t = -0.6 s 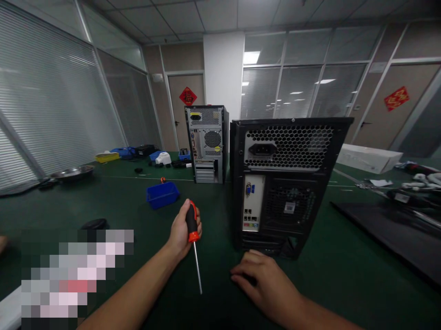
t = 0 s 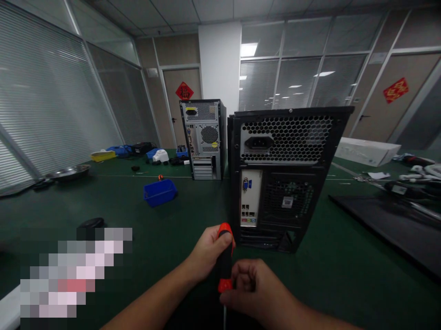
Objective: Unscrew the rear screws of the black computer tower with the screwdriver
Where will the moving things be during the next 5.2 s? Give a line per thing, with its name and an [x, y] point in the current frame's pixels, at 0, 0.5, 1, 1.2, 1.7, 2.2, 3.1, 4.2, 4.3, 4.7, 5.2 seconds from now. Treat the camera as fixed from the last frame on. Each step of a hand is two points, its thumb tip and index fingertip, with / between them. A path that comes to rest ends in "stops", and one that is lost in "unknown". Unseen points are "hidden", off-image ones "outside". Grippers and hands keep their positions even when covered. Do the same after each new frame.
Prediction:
red and black screwdriver: [225, 275] [269, 296] [271, 293] [275, 299] [271, 308] [270, 312] [266, 312] [249, 294] [246, 294] [240, 300] [242, 308]
small dark screw: hidden hidden [231, 249] [223, 233] [225, 243] [225, 248] [224, 247] [220, 231] [220, 231] [227, 235] hidden
left hand: [227, 231]/[231, 247] [234, 287]/[239, 272] [232, 249]/[231, 249] [225, 235]/[224, 232] [226, 246]/[224, 242] [226, 250]/[223, 245] [225, 252]/[223, 246] [222, 233]/[222, 226] [222, 232]/[222, 225] [230, 240]/[230, 226] [246, 254]/[238, 269]
right hand: [215, 306]/[225, 293] [241, 325]/[241, 314] [276, 322]/[261, 314] [282, 326]/[257, 308] outside/[253, 313] outside/[254, 315] outside/[258, 316] [253, 305]/[232, 296] [252, 304]/[229, 297] outside/[228, 316] [241, 329]/[225, 324]

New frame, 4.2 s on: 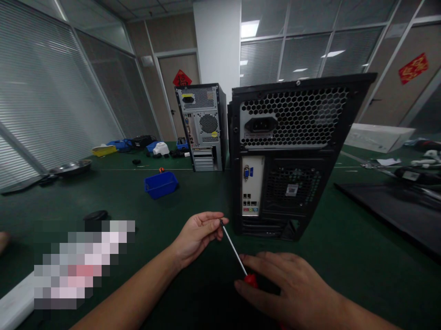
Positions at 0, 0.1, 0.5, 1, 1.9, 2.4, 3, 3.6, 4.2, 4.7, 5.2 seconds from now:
red and black screwdriver: [251, 281] [248, 282] [242, 287] [244, 295] [242, 292] [241, 289] [240, 287] [249, 305] [244, 284] [248, 281] [235, 284]
left hand: [222, 222]/[223, 215] [222, 222]/[223, 214] [231, 229]/[231, 216] [248, 242]/[240, 257] [245, 244]/[239, 259] [243, 243]/[238, 258] [242, 241]/[242, 255] [242, 257]/[246, 248] [241, 254]/[247, 246] [254, 264]/[252, 248] [249, 242]/[263, 237]
right hand: [256, 292]/[234, 284] [254, 291]/[231, 284] [249, 319]/[230, 302] [243, 315]/[227, 310] [239, 304]/[228, 299] [239, 299]/[228, 293] [236, 294]/[227, 292] [241, 283]/[247, 287] outside outside outside

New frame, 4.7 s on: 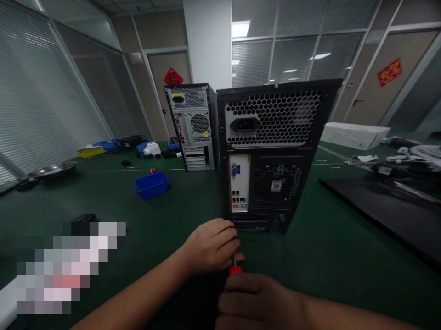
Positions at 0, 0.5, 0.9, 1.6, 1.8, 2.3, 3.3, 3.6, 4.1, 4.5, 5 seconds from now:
red and black screwdriver: [236, 273] [225, 278] [227, 277] [223, 275] [219, 275] [228, 275] [231, 277] [225, 276] [228, 279] [222, 276] [231, 275]
left hand: [243, 257]/[241, 243] [238, 238]/[252, 232] [240, 239]/[251, 234] [241, 238]/[249, 233] stops
right hand: outside outside outside outside outside outside/[205, 329] outside outside outside outside outside

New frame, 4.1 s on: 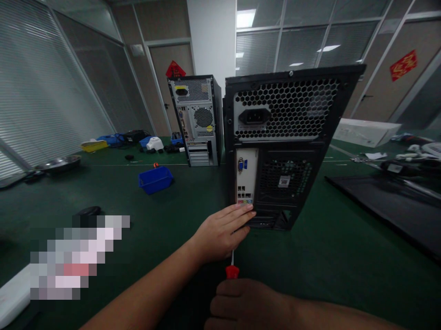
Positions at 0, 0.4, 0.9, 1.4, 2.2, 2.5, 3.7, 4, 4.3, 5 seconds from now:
right hand: outside outside outside outside outside outside/[210, 329] outside/[204, 327] outside/[220, 322] outside outside

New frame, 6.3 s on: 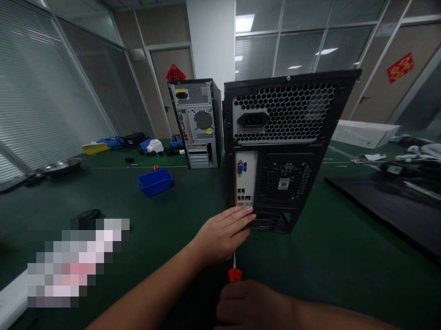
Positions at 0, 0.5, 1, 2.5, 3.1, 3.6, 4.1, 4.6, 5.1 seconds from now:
right hand: outside outside outside outside outside outside outside/[206, 327] outside/[202, 328] outside

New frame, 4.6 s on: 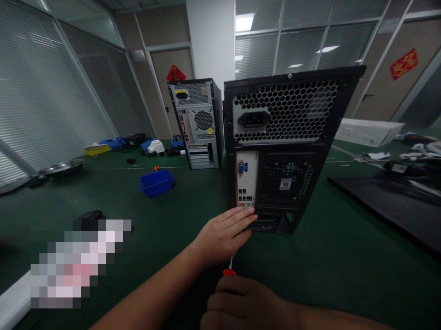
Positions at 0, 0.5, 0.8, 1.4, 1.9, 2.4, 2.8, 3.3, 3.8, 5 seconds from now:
red and black screwdriver: [229, 273] [239, 277] [235, 278] [238, 276] [231, 275] [237, 276] [232, 277] [239, 275] [232, 276] [232, 277]

